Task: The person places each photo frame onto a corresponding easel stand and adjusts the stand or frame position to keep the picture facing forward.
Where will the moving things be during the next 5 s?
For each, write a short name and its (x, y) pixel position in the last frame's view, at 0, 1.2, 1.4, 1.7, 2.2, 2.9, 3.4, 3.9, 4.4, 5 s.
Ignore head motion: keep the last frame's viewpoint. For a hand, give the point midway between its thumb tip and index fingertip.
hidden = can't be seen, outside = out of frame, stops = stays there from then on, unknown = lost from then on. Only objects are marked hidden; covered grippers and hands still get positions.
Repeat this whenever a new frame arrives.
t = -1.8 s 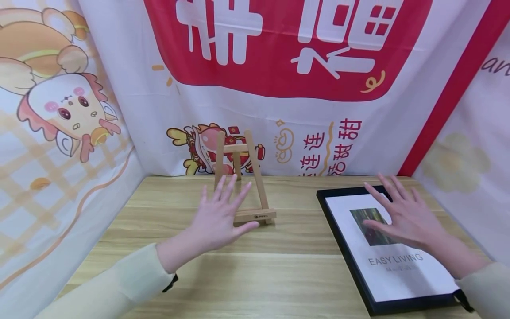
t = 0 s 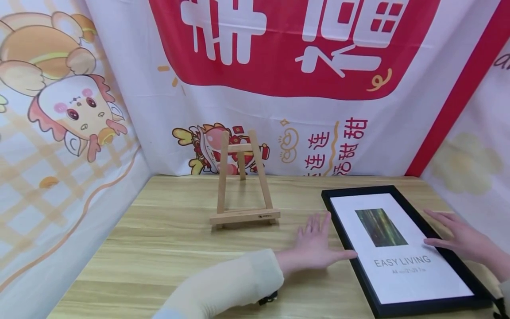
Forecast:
black photo frame: (392, 242) (392, 242) (392, 242) (391, 241) (387, 241) (379, 227) (367, 213) (351, 197) (334, 181) (302, 173)
left hand: (337, 228) (346, 243) unknown
right hand: (418, 225) (422, 232) (423, 232) (422, 230) (421, 229) (418, 218) (410, 203) (398, 193) (386, 178) (352, 169)

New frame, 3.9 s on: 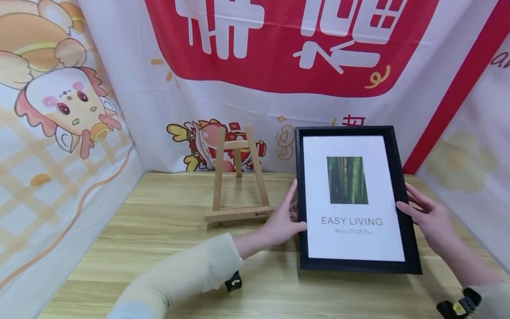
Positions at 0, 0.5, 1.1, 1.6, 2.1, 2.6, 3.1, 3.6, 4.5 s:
black photo frame: (350, 196) (333, 179) (300, 172) (277, 163) (259, 149) (245, 137) (237, 143) (237, 150) (237, 152)
left hand: (298, 200) (277, 186) (246, 180) (222, 174) (204, 161) (189, 150) (183, 155) (185, 162) (188, 163)
right hand: (395, 190) (384, 176) (349, 167) (325, 158) (306, 147) (293, 135) (282, 142) (279, 148) (277, 148)

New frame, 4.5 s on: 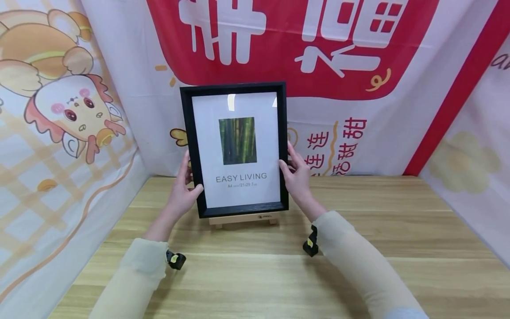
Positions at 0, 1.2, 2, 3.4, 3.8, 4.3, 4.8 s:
black photo frame: (240, 155) (240, 155) (240, 155) (269, 157) (279, 158) (285, 158) (287, 158)
small wooden easel stand: (243, 184) (243, 184) (242, 184) (271, 188) (279, 189) (285, 190) (285, 190)
left hand: (192, 166) (199, 205) (203, 207) (230, 209) (237, 208) (242, 206) (243, 206)
right hand: (280, 151) (285, 195) (278, 201) (307, 204) (316, 206) (321, 208) (322, 209)

